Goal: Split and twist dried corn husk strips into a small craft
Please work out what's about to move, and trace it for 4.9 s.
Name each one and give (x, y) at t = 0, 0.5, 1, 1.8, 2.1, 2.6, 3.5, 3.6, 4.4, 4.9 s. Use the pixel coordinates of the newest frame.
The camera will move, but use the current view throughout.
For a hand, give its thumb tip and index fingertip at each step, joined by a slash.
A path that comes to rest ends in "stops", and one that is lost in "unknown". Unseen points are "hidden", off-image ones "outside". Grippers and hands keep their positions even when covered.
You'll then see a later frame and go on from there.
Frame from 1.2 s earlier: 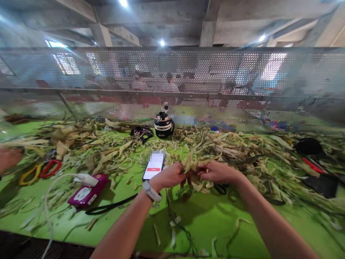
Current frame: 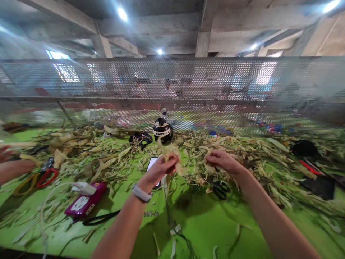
corn husk strip craft on a thin green stem: (172, 160) (186, 164) (190, 168) (194, 162) (189, 167) (190, 167) (189, 165) (189, 165) (189, 166) (188, 168)
left hand: (176, 160)/(175, 164) (193, 168)/(189, 174) (197, 177)/(195, 176) (192, 168)/(192, 172) (187, 166)/(188, 166) (192, 167)/(191, 168) (197, 170)/(196, 170) (196, 170)/(195, 171) stops
right hand: (206, 158)/(207, 162) (192, 164)/(191, 166) (198, 157)/(197, 159) (203, 151)/(204, 152) (193, 161)/(194, 163) (196, 162)/(194, 164) (191, 162)/(193, 165) (192, 162)/(191, 167) (194, 160)/(193, 164) (184, 170)/(185, 174)

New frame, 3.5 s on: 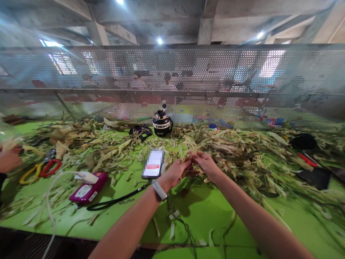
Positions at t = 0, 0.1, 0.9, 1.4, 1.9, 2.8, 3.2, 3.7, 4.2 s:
corn husk strip craft on a thin green stem: (188, 156) (188, 156) (188, 157) (187, 159) (189, 157) (196, 159) (197, 157) (197, 162) (197, 156)
left hand: (195, 161)/(195, 161) (195, 161)/(194, 162) (195, 162)/(194, 164) (193, 162)/(195, 164) (194, 167)/(192, 174) (195, 162)/(193, 165) (195, 162)/(195, 165) (200, 174)/(200, 180) (199, 166)/(198, 173)
right hand: (190, 153)/(192, 156) (191, 154)/(190, 158) (193, 151)/(192, 155) (183, 161)/(184, 165) (188, 156)/(188, 162) (199, 148)/(198, 154) (201, 148)/(201, 154) (200, 149)/(201, 154) (227, 133)/(227, 134)

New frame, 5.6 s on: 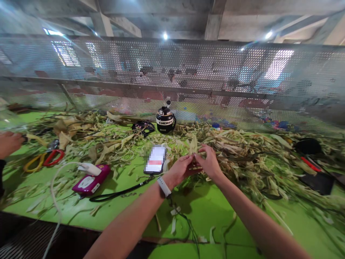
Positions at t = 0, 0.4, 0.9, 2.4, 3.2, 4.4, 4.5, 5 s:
corn husk strip craft on a thin green stem: (194, 151) (186, 150) (187, 149) (191, 149) (197, 151) stops
left hand: (196, 156)/(196, 158) (189, 150)/(188, 152) (189, 150)/(189, 150) (192, 154)/(191, 155) (196, 156)/(195, 158) (195, 157)/(196, 160) (195, 157)/(195, 160) (199, 159)/(199, 160)
right hand: (196, 153)/(199, 153) (190, 160)/(190, 158) (190, 160)/(190, 160) (193, 158)/(191, 154) (199, 148)/(202, 146) (194, 153)/(198, 158) (193, 153)/(198, 158) (193, 157)/(196, 152)

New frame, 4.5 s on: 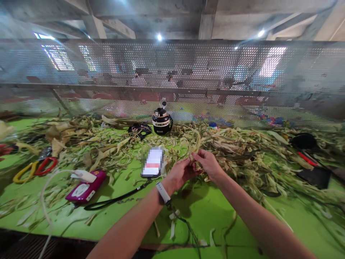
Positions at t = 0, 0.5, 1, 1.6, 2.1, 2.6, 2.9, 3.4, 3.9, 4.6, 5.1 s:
corn husk strip craft on a thin green stem: (192, 153) (194, 151) (195, 153) (198, 155) (203, 158) (184, 177) (184, 188) (188, 197) (189, 198) (178, 160) (201, 169)
left hand: (192, 158)/(192, 161) (196, 159)/(196, 160) (194, 158)/(197, 161) (198, 164)/(197, 172) (198, 165)/(194, 175) (193, 180)/(192, 180) (188, 187)/(178, 197) (183, 201)/(169, 205) (177, 197)/(162, 203) (174, 151)/(180, 160) (204, 170)/(205, 170)
right hand: (190, 154)/(195, 159) (190, 158)/(193, 152) (191, 157)/(191, 155) (200, 147)/(200, 149) (228, 133)/(231, 136) (178, 177)/(183, 170) (190, 188)/(184, 188) (213, 197)/(207, 201) (223, 201)/(220, 204) (214, 169)/(213, 175) (202, 169)/(203, 175)

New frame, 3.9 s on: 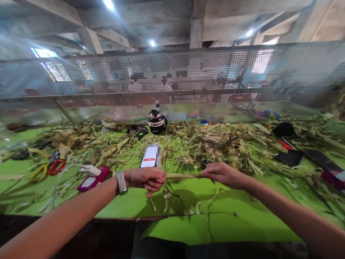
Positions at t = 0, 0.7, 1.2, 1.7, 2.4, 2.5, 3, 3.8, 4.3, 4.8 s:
corn husk strip craft on a thin green stem: (177, 176) (168, 150) (188, 156) (185, 154) (163, 139) (161, 139) (161, 139) (169, 147) (182, 148) (179, 145)
left hand: (167, 175)/(155, 181) (165, 143)/(170, 149) (190, 156)/(192, 157) (187, 154)/(186, 156) (165, 138)/(164, 143) (165, 140)/(163, 144) (165, 141)/(164, 146) (171, 149)/(171, 153) (182, 154)/(180, 157) unknown
right hand: (203, 176)/(203, 181) (197, 153)/(199, 160) (187, 155)/(190, 161) (185, 157)/(185, 163) (187, 156)/(191, 166) (187, 156)/(192, 165) (200, 143)/(201, 149) (188, 162)/(190, 163) (194, 151)/(197, 150) (214, 157)/(213, 157)

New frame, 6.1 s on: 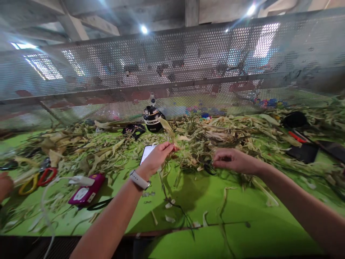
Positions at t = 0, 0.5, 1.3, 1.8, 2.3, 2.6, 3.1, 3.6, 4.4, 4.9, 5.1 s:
corn husk strip craft on a thin green stem: (175, 141) (185, 144) (192, 151) (187, 151) (189, 150) (193, 151) (195, 157) (194, 157) (191, 168) (235, 197) (191, 159)
left hand: (176, 146)/(177, 148) (187, 149)/(186, 150) (194, 157)/(191, 160) (189, 159)/(185, 161) (188, 156)/(188, 161) (192, 156)/(191, 159) (196, 162)/(195, 166) (197, 165)/(196, 169) (190, 174)/(193, 182) (220, 207)/(218, 205) (196, 147)/(196, 154)
right hand: (214, 166)/(217, 169) (195, 156)/(201, 162) (197, 146)/(200, 152) (204, 139)/(205, 146) (207, 159)/(210, 166) (202, 162)/(205, 168) (201, 154)/(206, 160) (199, 154)/(204, 159) (200, 162)/(193, 163) (225, 171)/(220, 173) (195, 164)/(194, 172)

